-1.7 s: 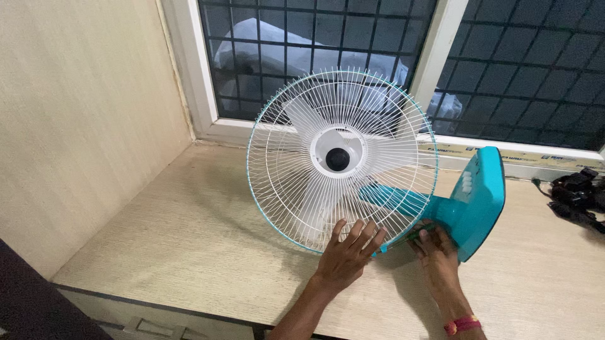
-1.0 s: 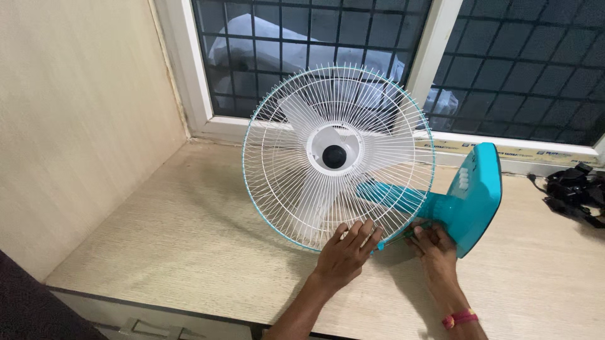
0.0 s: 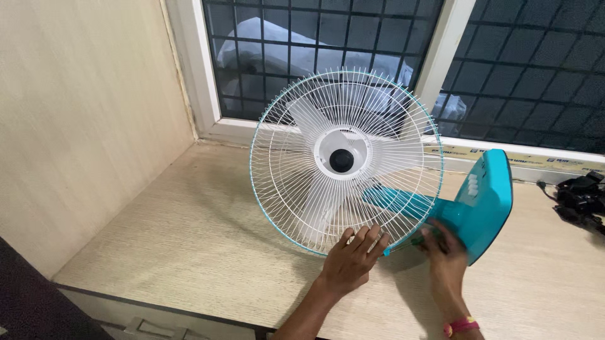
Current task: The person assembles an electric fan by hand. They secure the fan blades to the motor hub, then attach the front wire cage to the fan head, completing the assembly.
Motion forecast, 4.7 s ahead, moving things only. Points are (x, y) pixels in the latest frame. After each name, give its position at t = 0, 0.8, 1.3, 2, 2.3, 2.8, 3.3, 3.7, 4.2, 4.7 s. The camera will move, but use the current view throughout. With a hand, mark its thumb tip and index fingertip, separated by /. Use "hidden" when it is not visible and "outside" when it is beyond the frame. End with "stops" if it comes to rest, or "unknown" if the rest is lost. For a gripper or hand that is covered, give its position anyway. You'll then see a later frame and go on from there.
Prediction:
right hand: (426, 232)/(428, 223) (434, 229)/(424, 220) (426, 229)/(427, 223) (431, 228)/(423, 223) (420, 235)/(421, 230) (431, 230)/(422, 223) (418, 231)/(421, 224) (422, 233)/(421, 228) (426, 232)/(425, 223) (422, 235)/(422, 236)

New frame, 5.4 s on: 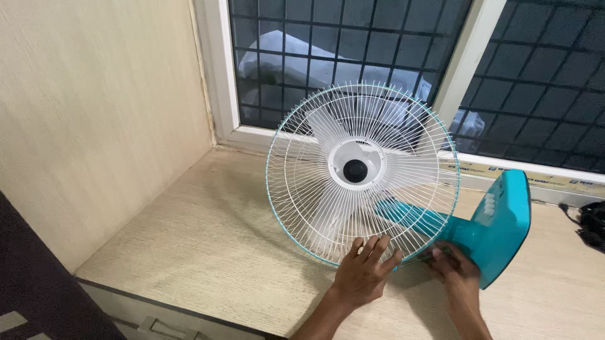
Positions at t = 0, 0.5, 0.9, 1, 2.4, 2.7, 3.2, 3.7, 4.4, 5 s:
left hand: (382, 271)/(397, 252) (384, 274)/(399, 255) (384, 275)/(396, 260) (384, 274)/(396, 259) (385, 268)/(394, 257) (385, 267)/(394, 258) (388, 262)/(390, 252) (374, 278)/(380, 281) (377, 268)/(385, 270) (379, 269)/(388, 270)

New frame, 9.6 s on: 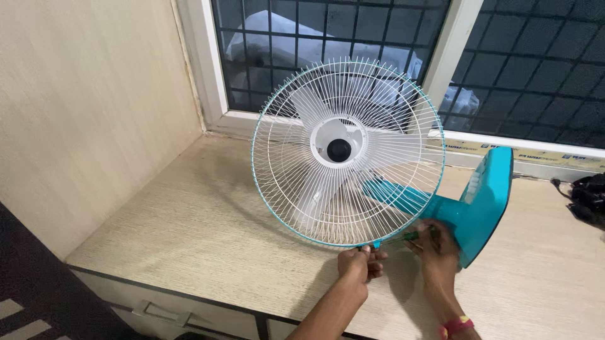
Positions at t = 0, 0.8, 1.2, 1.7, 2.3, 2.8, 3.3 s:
left hand: (367, 248)/(377, 252) (374, 250)/(375, 263) (380, 260)/(388, 225) (358, 231)/(388, 210) (359, 230)/(390, 220) (373, 241)/(368, 243) (367, 246)/(369, 242)
right hand: (423, 228)/(421, 222) (419, 227)/(425, 220) (419, 230)/(429, 224) (423, 227)/(432, 213) (426, 225)/(425, 216) stops

